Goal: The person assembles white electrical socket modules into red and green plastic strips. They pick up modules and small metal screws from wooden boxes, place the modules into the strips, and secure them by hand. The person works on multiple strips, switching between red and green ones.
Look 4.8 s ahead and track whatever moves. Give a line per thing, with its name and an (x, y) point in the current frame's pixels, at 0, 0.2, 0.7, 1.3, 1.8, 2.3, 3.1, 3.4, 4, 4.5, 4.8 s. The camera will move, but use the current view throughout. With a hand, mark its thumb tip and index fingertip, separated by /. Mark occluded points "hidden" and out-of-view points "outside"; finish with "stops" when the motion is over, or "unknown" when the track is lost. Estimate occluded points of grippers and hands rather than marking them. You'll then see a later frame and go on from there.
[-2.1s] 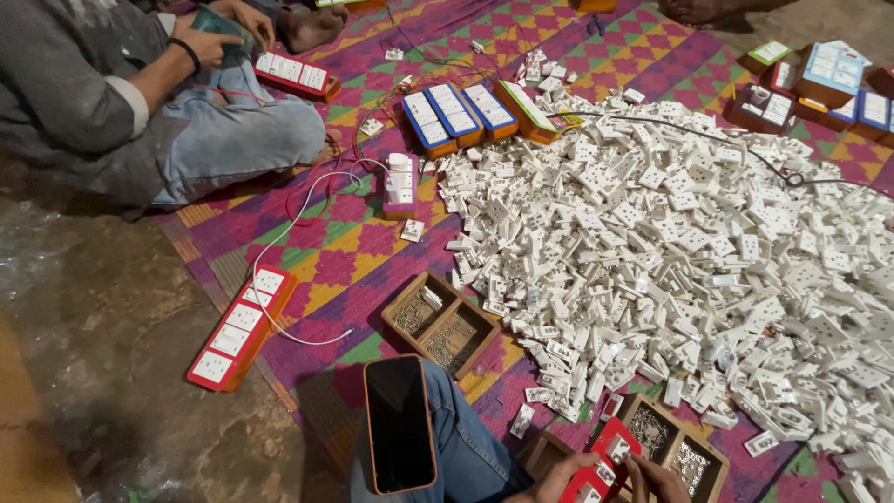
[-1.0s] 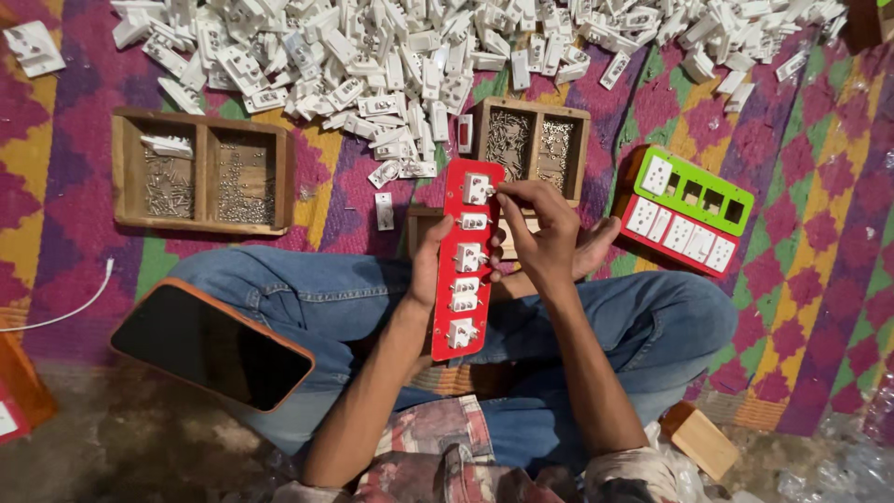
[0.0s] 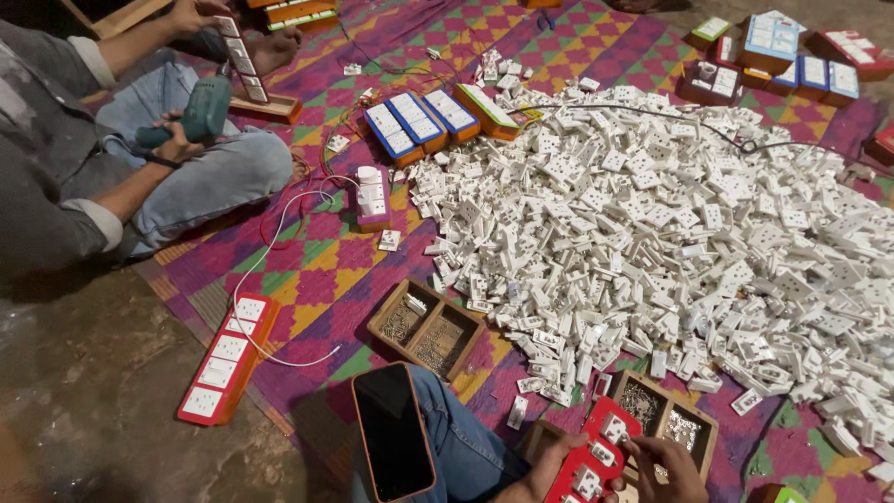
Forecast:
red faceplate with white sockets: (592, 461) (591, 462) (589, 458) (591, 459) (588, 456) (586, 473) (587, 453) (582, 453) (574, 478) (576, 463) (594, 461)
left hand: (585, 436)/(612, 458) (584, 433)/(615, 451) (575, 428)/(602, 436) (584, 431)/(608, 440) (581, 434)/(610, 452) (581, 445)/(617, 466) (582, 427)/(609, 443) (574, 424)/(607, 443) (563, 416)/(606, 438) (561, 411)/(604, 430) (569, 417)/(591, 406)
right hand: (631, 442)/(637, 438) (631, 446)/(636, 440) (625, 443)/(630, 434) (632, 444)/(636, 437) (630, 440)/(632, 434) (625, 451)/(634, 441) (620, 441)/(620, 438) (618, 440)/(621, 426) (613, 435)/(614, 419) (607, 433)/(612, 427) (622, 455)/(628, 426)

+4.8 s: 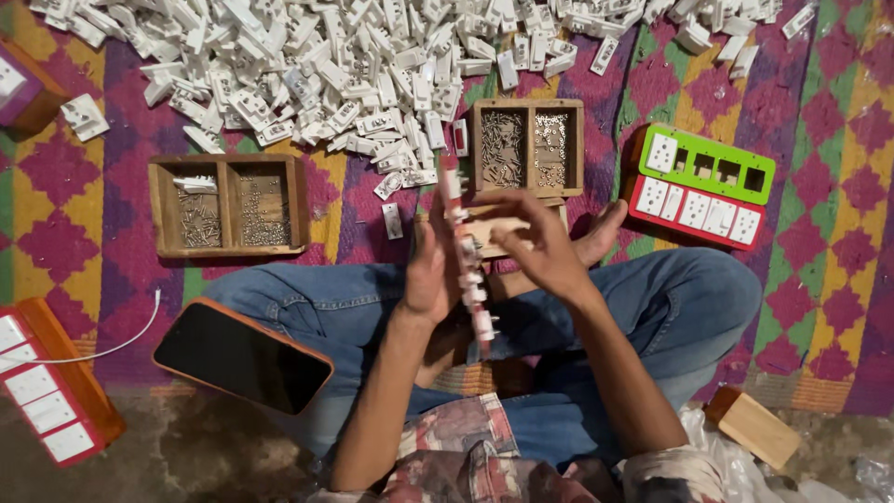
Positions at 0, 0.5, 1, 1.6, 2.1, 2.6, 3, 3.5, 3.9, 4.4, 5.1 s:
red faceplate with white sockets: (467, 254) (456, 274) (440, 278) (449, 282) (449, 285) (453, 285) (451, 277) (456, 279) (439, 269) (456, 266) (449, 267)
small metal screw: hidden hidden hidden hidden (495, 164) (470, 198) (457, 218) hidden hidden hidden hidden
left hand: (421, 229)/(448, 190) (425, 226)/(420, 196) (418, 224)/(416, 209) (431, 227)/(429, 216) (432, 228)/(432, 218) (439, 228)/(435, 209) (441, 221)/(432, 196) (445, 218)/(444, 200) (419, 216)/(411, 194) (448, 228)/(397, 190) (458, 243)/(435, 204)
right hand: (491, 234)/(491, 195) (471, 264)/(462, 221) (512, 172)/(512, 158) (502, 155)/(503, 153) (500, 156)/(509, 158) (484, 208)/(479, 189) (465, 217)/(465, 209) (463, 236)/(454, 220) (450, 245)/(456, 204) (460, 263)/(466, 226) (447, 306)/(451, 221)

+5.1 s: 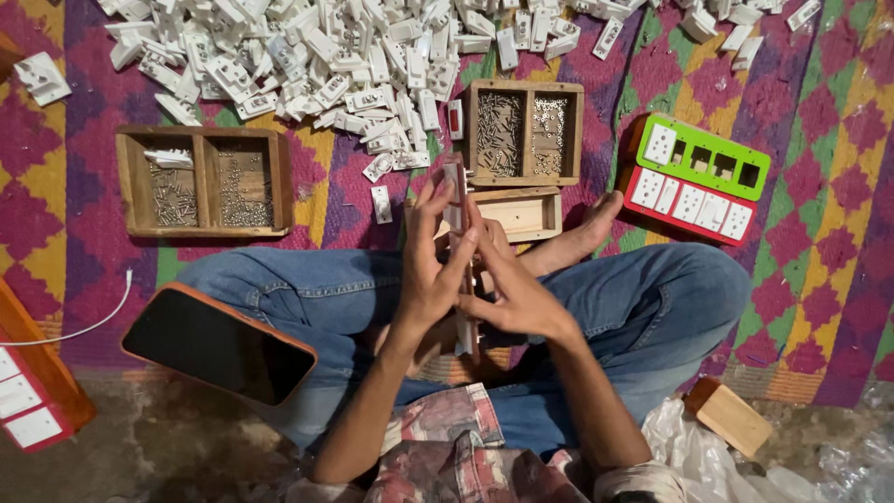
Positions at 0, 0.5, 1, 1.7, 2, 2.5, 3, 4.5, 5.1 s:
red faceplate with white sockets: (462, 258) (451, 278) (381, 172) (379, 144) (395, 141) (415, 143) (396, 145) (408, 153) (416, 156)
left hand: (472, 233)/(449, 190) (450, 236)/(483, 205) (370, 214)/(435, 191) (360, 217)/(399, 179) (364, 227)/(401, 186) (377, 215)/(440, 206) (368, 206)/(445, 206) (380, 205)/(460, 213) (388, 206)/(462, 213)
right hand: (459, 300)/(468, 210) (505, 192)/(500, 192) (502, 208)/(490, 200) (446, 243)/(457, 247) (442, 241)/(466, 232) (445, 243)/(474, 223) (558, 136)/(561, 109) (558, 120)/(563, 115) (584, 121)/(585, 117)

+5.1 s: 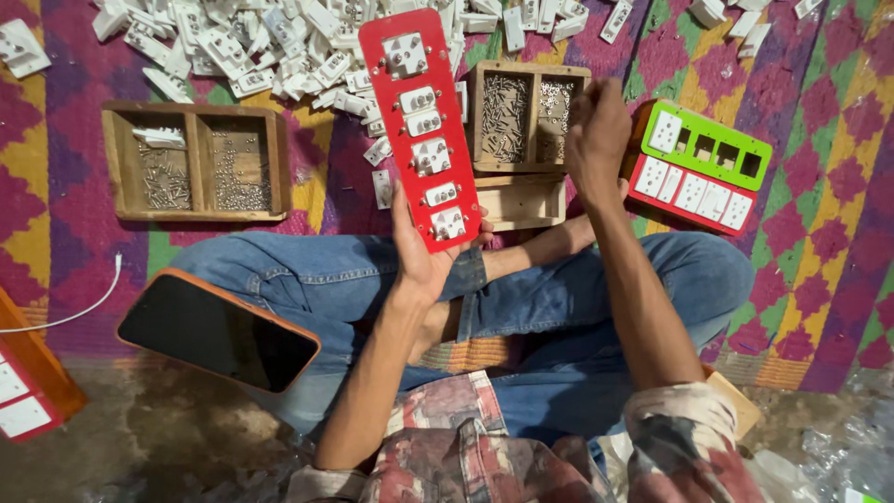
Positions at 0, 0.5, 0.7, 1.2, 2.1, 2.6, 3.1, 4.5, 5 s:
red faceplate with white sockets: (423, 134) (424, 137) (419, 140) (421, 140) (414, 142) (411, 140) (406, 141) (406, 119) (410, 119)
left hand: (394, 186)/(469, 194) (395, 185)/(470, 194) (392, 187)/(451, 180) (388, 186)/(448, 177) (385, 186)/(447, 177) (381, 188)/(439, 175) (379, 186)/(450, 181) (374, 159)/(425, 139) (365, 163)/(434, 146)
right hand: (591, 102)/(592, 98) (533, 193)/(538, 182) (493, 216)/(497, 202) (467, 227)/(464, 210) (463, 239)/(467, 225) (458, 244)/(471, 209) (455, 240)/(468, 227) (453, 212)/(460, 189) (454, 202)/(477, 151)

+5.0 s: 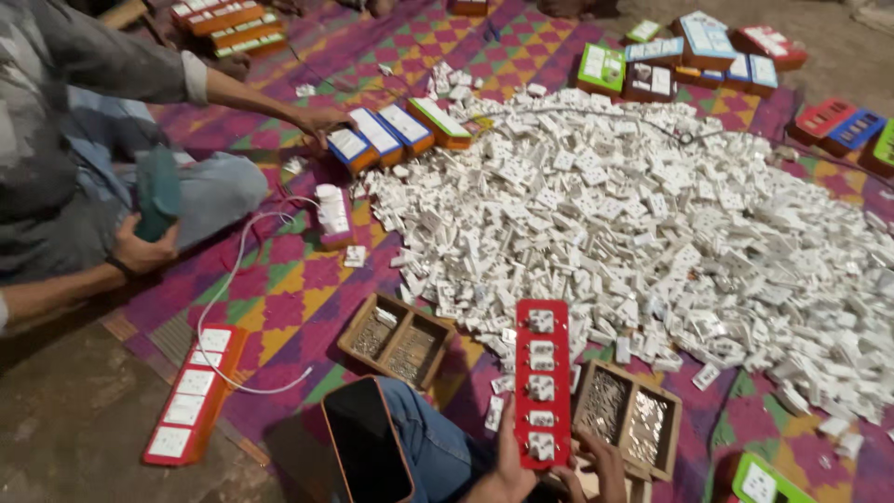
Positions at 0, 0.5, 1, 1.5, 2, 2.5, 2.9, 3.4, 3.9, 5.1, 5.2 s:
red faceplate with white sockets: (542, 384) (544, 382) (562, 393) (547, 383) (547, 382) (546, 384) (543, 383) (550, 385) (551, 385) (584, 440) (591, 443)
wooden switchboard base box: (584, 471) (584, 471) (584, 471) (584, 471) (584, 471) (584, 471) (584, 471) (579, 470) (580, 481) (561, 447) (561, 447)
left hand: (507, 397)/(556, 404) (510, 398)/(544, 390) (526, 402)/(553, 391) (511, 400)/(536, 391) (511, 400)/(553, 403) (510, 401)/(550, 401) (506, 400)/(547, 402) (510, 406)/(535, 397) (509, 408)/(537, 405) (551, 451)/(600, 500) (555, 464)/outside
right hand: (556, 464)/(584, 428) (548, 458)/(569, 420) (566, 457)/(574, 420) (561, 447)/(606, 412) (629, 465)/(670, 436) (631, 454)/(667, 425) (633, 468)/(661, 432) (570, 468)/(572, 447) (556, 487)/(555, 471) (615, 450)/(607, 418) (613, 458)/(611, 426)

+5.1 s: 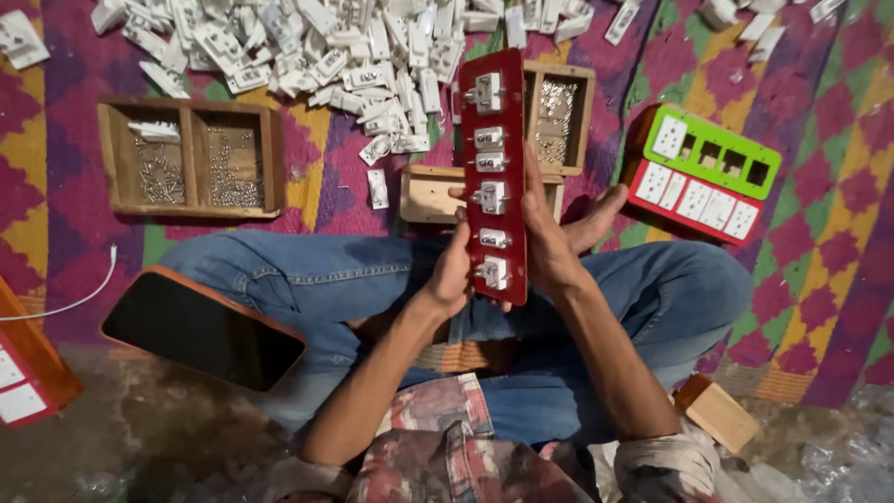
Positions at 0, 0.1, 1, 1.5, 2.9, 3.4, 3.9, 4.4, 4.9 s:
red faceplate with white sockets: (494, 182) (504, 182) (480, 198) (482, 200) (892, 212) (782, 256) stops
wooden switchboard base box: (468, 196) (468, 196) (480, 212) (481, 216) (863, 207) (765, 244) (773, 245) stops
green faceplate with one socket: (712, 152) (712, 152) (712, 152) (712, 152) (712, 152) (712, 152) (800, 163) (834, 147) (600, 155)
left hand: (457, 207)/(521, 236) (465, 219)/(524, 250) (376, 184)/(380, 163) (402, 178)/(394, 164) (412, 194)/(434, 175) (427, 190)/(452, 186) (442, 192)/(456, 193) (448, 193)/(462, 196) (484, 209)/(480, 186)
right hand: (534, 195)/(522, 140) (533, 208)/(528, 147) (492, 226)/(473, 165) (529, 243)/(555, 172) (847, 243)/(853, 247) (736, 284)/(757, 301) (739, 173)/(751, 167) (753, 149)/(788, 150) (585, 153)/(627, 145)

